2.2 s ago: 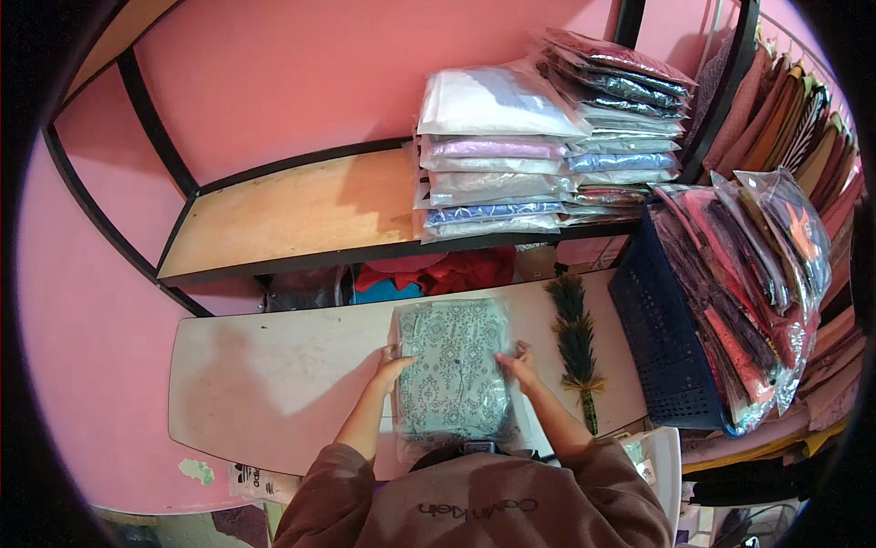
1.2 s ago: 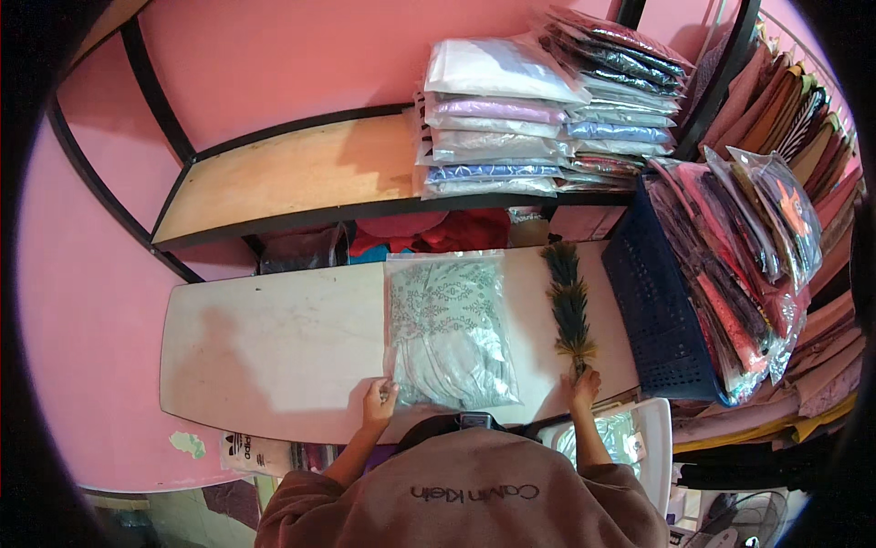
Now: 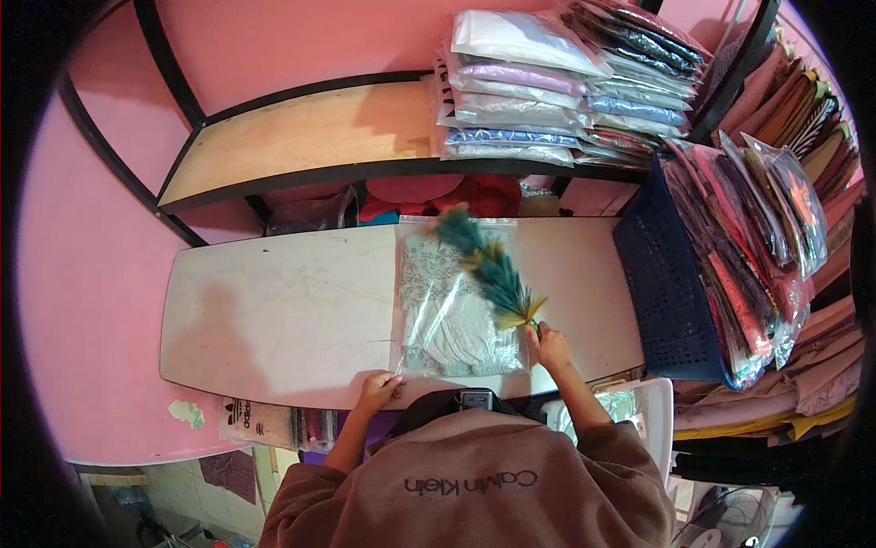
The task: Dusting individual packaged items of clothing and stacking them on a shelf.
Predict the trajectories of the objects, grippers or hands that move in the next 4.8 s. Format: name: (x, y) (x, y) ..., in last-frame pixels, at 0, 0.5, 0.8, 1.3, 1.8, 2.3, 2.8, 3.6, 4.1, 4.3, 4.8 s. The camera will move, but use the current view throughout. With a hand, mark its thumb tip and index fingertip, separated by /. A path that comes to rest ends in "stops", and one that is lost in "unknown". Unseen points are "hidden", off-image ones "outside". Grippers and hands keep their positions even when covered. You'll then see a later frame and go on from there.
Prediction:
green and yellow feather duster: (493, 274) (498, 274) (432, 345) (440, 331) (436, 340) (445, 328) (445, 321) (514, 310) (572, 292) stops
left hand: (397, 377)/(401, 383) (396, 377)/(398, 386) (395, 378)/(397, 387) (397, 359)/(389, 369) (411, 352)/(407, 356) (408, 353)/(403, 357) (408, 354)/(401, 357) (409, 354)/(401, 356) (420, 342)/(409, 348) (427, 333)/(410, 326) (433, 316)/(422, 298)
right hand: (523, 330)/(537, 334) (520, 333)/(534, 339) (489, 365)/(502, 357) (498, 365)/(513, 364) (487, 374)/(503, 375) (498, 376)/(512, 376) (496, 366)/(510, 367) (538, 372)/(551, 378) (548, 342)/(566, 334) (506, 337)/(528, 324) (504, 307)/(510, 276)

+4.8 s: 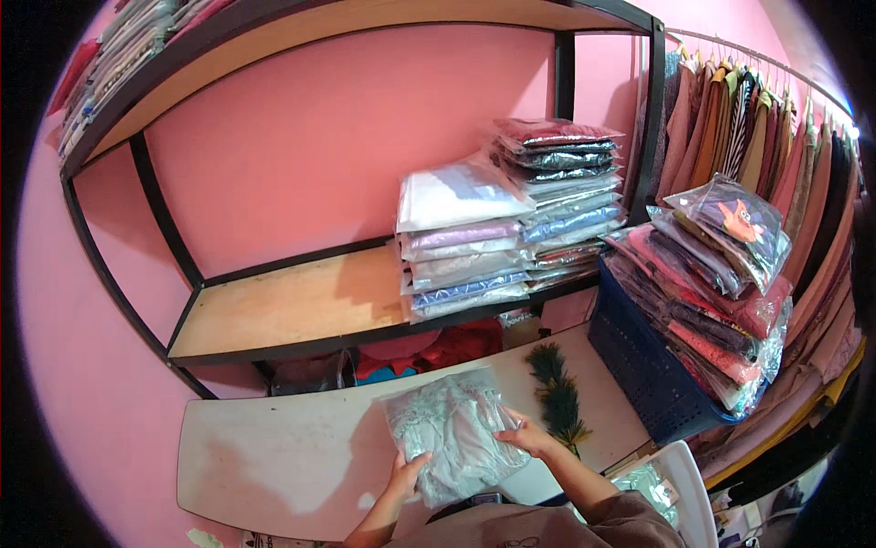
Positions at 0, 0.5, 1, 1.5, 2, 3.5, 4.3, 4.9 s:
bagged mint patterned garment: (454, 433) (402, 224) (450, 186) (448, 190) (454, 195) (458, 189) stops
bagged light green garment with tag: (646, 490) (646, 490) (646, 490) (646, 490) (646, 490) (646, 490) (618, 516) (643, 509)
left hand: (429, 454)/(418, 440) (382, 313)/(367, 286) (400, 185)/(377, 193) (398, 175)/(399, 189) (410, 182)/(400, 175) (426, 485)/(417, 456) (423, 504)/(414, 472) (441, 498)/(427, 471)
right hand: (492, 434)/(494, 407) (488, 266)/(485, 218) (505, 192)/(501, 170) (517, 204)/(509, 196) (519, 187)/(515, 175) (576, 496)/(577, 489) (618, 535)/(616, 539) (671, 522)/(666, 515)

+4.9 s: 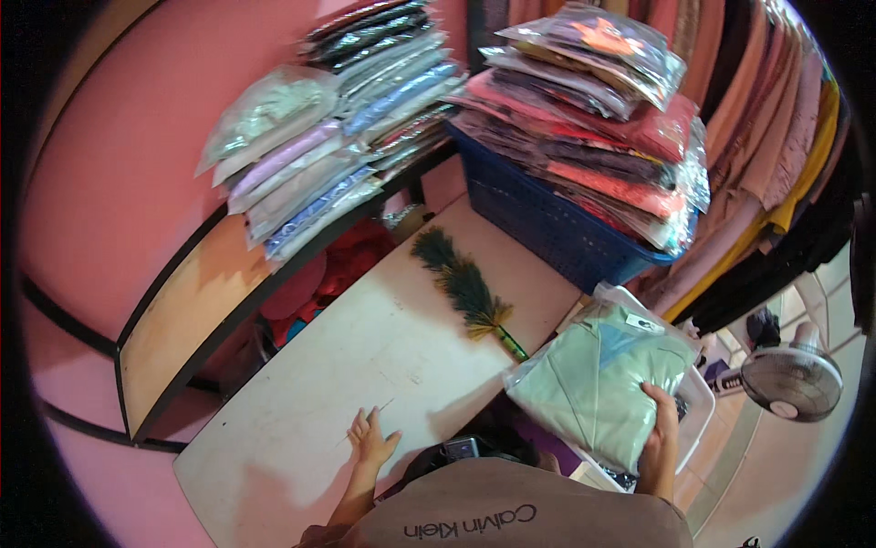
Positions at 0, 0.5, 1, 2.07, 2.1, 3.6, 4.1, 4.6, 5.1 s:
green and yellow feather duster: (467, 290) (467, 290) (472, 281) (415, 400) (410, 379) (415, 416) (405, 404) (393, 375) (387, 327)
bagged light green garment with tag: (602, 379) (395, 335) (387, 356) (378, 365) (379, 365) (380, 364) (384, 366) stops
left hand: (399, 432)/(373, 409) (374, 400)/(367, 381) (382, 441)/(387, 447) (398, 459)/(395, 467) (398, 459)/(395, 467) (396, 464)/(392, 470) stops
right hand: (640, 386)/(631, 376) (438, 352)/(434, 330) (505, 337)/(510, 318) (468, 364)/(469, 351) (464, 354)/(467, 342) (464, 387)/(473, 376) (468, 389)/(477, 380) (457, 375)/(466, 365) (438, 353)/(451, 348)

